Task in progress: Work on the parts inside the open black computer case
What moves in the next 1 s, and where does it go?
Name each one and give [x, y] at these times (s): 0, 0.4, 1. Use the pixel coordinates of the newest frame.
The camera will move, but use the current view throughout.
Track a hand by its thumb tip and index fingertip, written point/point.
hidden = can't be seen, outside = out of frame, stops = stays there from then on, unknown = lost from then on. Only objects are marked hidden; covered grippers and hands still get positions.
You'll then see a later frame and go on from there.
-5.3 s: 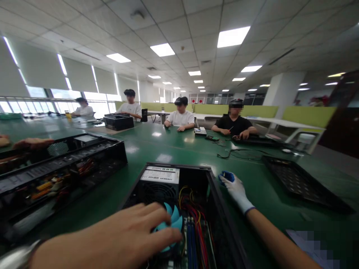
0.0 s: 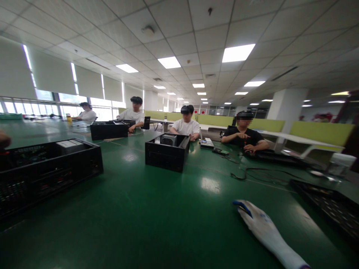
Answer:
open black computer case: [168, 152] [168, 152] [169, 160]
right hand: [250, 218]/[238, 211] [246, 213]/[236, 207] [252, 197]/[246, 192]

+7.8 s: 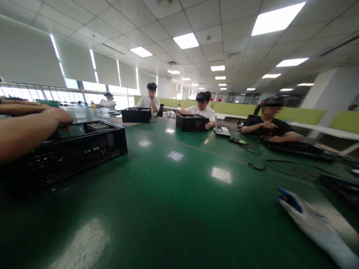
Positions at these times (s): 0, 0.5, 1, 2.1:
open black computer case: [191, 123] [191, 123] [181, 140] [190, 223]

